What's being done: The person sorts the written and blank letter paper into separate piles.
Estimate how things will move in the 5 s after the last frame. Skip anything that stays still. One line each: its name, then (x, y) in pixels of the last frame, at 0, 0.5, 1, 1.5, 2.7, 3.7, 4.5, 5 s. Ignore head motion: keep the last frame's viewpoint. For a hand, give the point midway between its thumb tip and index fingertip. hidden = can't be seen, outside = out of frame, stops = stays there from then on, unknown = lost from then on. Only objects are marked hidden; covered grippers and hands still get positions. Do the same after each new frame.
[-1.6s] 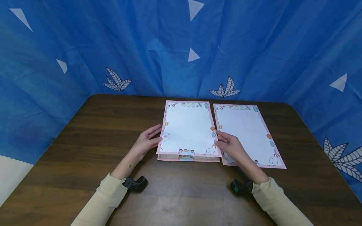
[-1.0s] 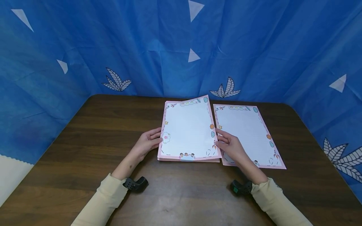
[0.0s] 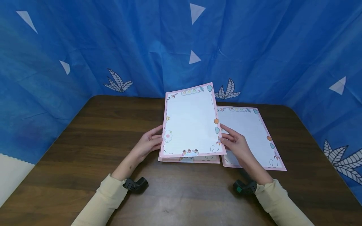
pink-bordered letter paper sheet: (192, 121) (193, 119) (196, 117) (202, 119) (230, 126) (252, 127) (245, 132) (245, 133)
left hand: (162, 132) (162, 132) (165, 131) (171, 132) (198, 139) (224, 142) stops
right hand: (221, 131) (223, 130) (227, 128) (235, 130) (265, 141) (290, 144) (284, 144) (284, 144)

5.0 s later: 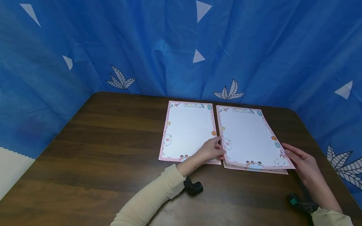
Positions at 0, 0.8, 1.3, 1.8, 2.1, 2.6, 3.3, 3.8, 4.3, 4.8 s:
left hand: (224, 145) (225, 148) (225, 147) (226, 152) (222, 142) (177, 128) (158, 130) (162, 135) (164, 138) (164, 136)
right hand: (287, 147) (283, 149) (285, 151) (285, 152) (286, 152) (281, 143) (235, 136) (217, 143) (216, 145) (215, 146)

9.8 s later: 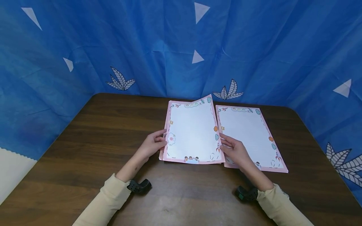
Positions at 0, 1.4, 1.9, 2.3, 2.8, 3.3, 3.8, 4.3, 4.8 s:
pink-bordered letter paper sheet: (193, 131) (212, 125) (229, 128) (239, 129) (247, 131) (248, 133) (247, 134) stops
left hand: (166, 137) (188, 131) (204, 136) (214, 138) (222, 139) (223, 140) (223, 145) stops
right hand: (220, 140) (242, 137) (261, 143) (272, 143) (281, 144) (283, 146) (283, 148) (282, 150) (284, 153)

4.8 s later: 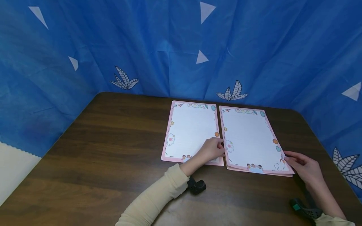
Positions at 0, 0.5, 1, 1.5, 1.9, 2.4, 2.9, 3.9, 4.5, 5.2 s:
left hand: (226, 147) (225, 151) (225, 153) (215, 138) (176, 126) (163, 133) (165, 134) stops
right hand: (288, 156) (289, 158) (292, 157) (292, 152) (264, 137) (220, 142) (218, 145) stops

